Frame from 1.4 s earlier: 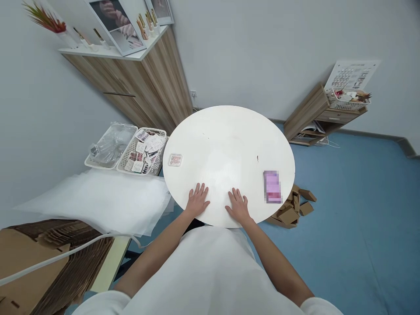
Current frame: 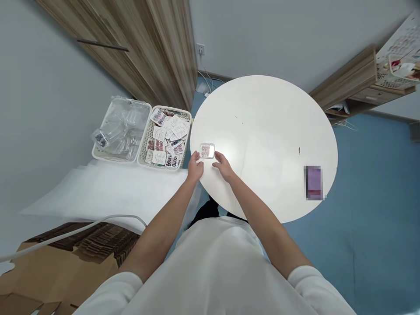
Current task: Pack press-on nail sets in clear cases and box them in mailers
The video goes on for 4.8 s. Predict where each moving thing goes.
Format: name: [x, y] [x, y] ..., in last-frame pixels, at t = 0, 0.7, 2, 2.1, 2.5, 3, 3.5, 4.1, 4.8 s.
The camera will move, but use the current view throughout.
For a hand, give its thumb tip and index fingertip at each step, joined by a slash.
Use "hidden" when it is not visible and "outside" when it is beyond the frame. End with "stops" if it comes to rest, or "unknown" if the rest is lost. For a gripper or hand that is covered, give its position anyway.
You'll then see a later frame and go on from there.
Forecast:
white foam wrapping sheet: [223, 171] [223, 171] [223, 171] [233, 167] [238, 165] [240, 161] [240, 157] [238, 157] [238, 166]
clear case of press-on nails: [207, 151] [227, 164] [259, 190] [259, 190] [259, 190] [259, 190] [259, 190] [258, 191] [258, 200]
left hand: [202, 163]/[197, 151] [220, 171]/[220, 161] [252, 205]/[253, 194] [250, 209]/[251, 201] [248, 211]/[249, 206] [247, 202]/[249, 202] [243, 193]/[243, 191] [250, 200]/[252, 195] [255, 209]/[256, 201]
right hand: [213, 164]/[215, 151] [238, 176]/[237, 164] [266, 210]/[265, 202] [265, 213]/[264, 207] [269, 208]/[266, 208] [275, 209]/[270, 208] [271, 196]/[270, 198] [265, 203]/[262, 198] [263, 209]/[262, 205]

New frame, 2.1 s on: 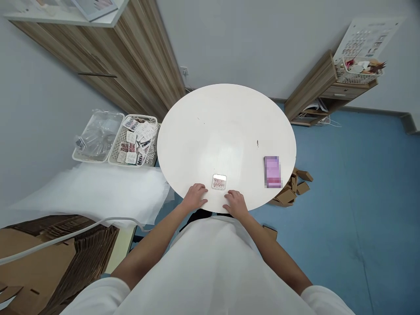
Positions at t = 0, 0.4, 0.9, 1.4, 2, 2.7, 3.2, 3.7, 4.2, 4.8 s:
white foam wrapping sheet: [220, 171] [225, 169] [226, 164] [226, 160] [224, 161] [225, 170] stops
clear case of press-on nails: [219, 182] [219, 182] [219, 182] [219, 182] [219, 182] [217, 191] [219, 189] [219, 184] [220, 183] hidden
left hand: [208, 199]/[210, 192] [206, 201]/[208, 196] [204, 192]/[207, 193] [203, 184]/[204, 183] [209, 191]/[212, 186] [211, 199]/[214, 192] [215, 189]/[214, 191] [210, 180]/[209, 182] [206, 180]/[204, 179] [211, 191]/[218, 182]
right hand: [225, 204]/[224, 198] [228, 198]/[226, 199] [231, 198]/[229, 198] [231, 187]/[231, 189] [225, 194]/[223, 189] [222, 199]/[222, 195] [224, 192]/[224, 189] [227, 185]/[229, 180] [235, 181]/[234, 178] [225, 195]/[223, 188]

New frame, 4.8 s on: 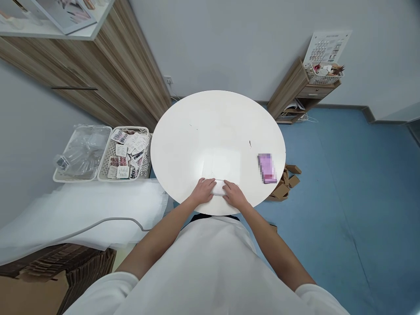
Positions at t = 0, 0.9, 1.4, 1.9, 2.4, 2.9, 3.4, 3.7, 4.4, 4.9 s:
white foam wrapping sheet: [220, 175] [218, 178] [219, 179] [219, 178] [213, 176] [213, 176] [210, 178] [209, 178] [215, 179] [214, 180]
left hand: [212, 195]/[218, 185] [207, 180]/[206, 183] [202, 185]/[204, 175] [218, 197]/[223, 185] [219, 198]/[223, 185] [216, 202]/[221, 188] [206, 194]/[192, 187] [206, 188]/[191, 187] [213, 192]/[214, 187] [211, 196]/[214, 187]
right hand: [225, 197]/[222, 190] [229, 180]/[228, 177] [239, 181]/[244, 175] [231, 184]/[245, 182] [224, 180]/[224, 179] [225, 184]/[222, 178] [219, 190]/[217, 179] [219, 192]/[217, 181] [217, 192]/[216, 183] [217, 185]/[217, 183]

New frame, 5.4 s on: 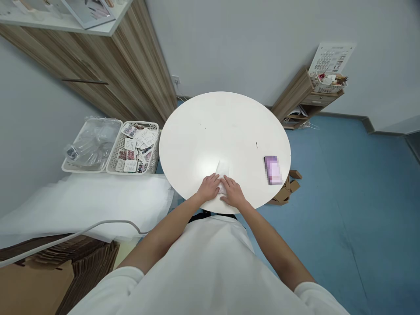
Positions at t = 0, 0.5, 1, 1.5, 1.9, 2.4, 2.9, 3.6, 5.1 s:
white foam wrapping sheet: [222, 179] [223, 189] [224, 179] [225, 178] [224, 179] [210, 173] [174, 151] [169, 148] [169, 148]
left hand: [218, 189]/[223, 181] [223, 200]/[224, 187] [217, 181]/[216, 176] [221, 179]/[220, 173] [219, 180]/[218, 173] [204, 177]/[200, 167] [171, 159]/[166, 151] [169, 168]/[166, 159] [57, 301]/[48, 299]
right hand: [223, 197]/[221, 181] [228, 198]/[224, 189] [229, 174]/[229, 171] [231, 189]/[230, 178] [232, 186]/[229, 178] [214, 181]/[215, 172] [174, 159]/[177, 151] [175, 165]/[178, 156] [68, 277]/[65, 261]

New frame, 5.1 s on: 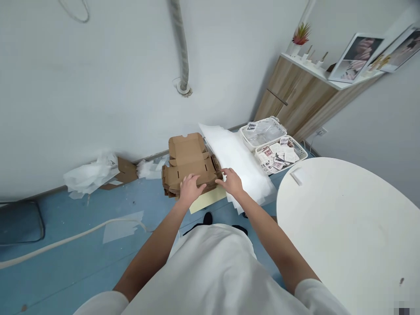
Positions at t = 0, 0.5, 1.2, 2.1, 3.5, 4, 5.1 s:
brown cardboard mailer box: [191, 162] [189, 163] [186, 160] [187, 156] [318, 215] [354, 256] [347, 249]
left hand: [205, 185]/[202, 178] [199, 187]/[197, 181] [183, 179]/[189, 178] [173, 184]/[170, 174] [283, 210]/[283, 200] [321, 246]/[316, 236] [308, 242]/[319, 233]
right hand: [218, 181]/[220, 173] [216, 167]/[216, 166] [213, 167]/[215, 160] [210, 162]/[213, 152] [378, 246]/[353, 230] [388, 279]/[386, 273] [381, 281]/[380, 278]

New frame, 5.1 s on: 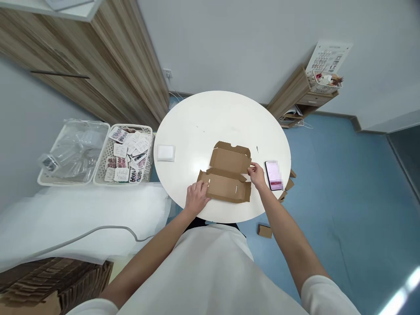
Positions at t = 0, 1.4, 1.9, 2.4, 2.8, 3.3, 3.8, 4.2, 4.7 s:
left hand: [210, 199]/[209, 184] [219, 195]/[210, 175] [202, 190]/[202, 183] [210, 187]/[209, 185] [209, 188]/[206, 183] [207, 186]/[205, 185] [214, 197]/[204, 178] [216, 201]/[210, 175] [219, 202]/[212, 174]
right hand: [249, 169]/[249, 165] [234, 196]/[234, 176] [232, 196]/[233, 176] [229, 197]/[231, 176] [229, 200]/[230, 175] unknown

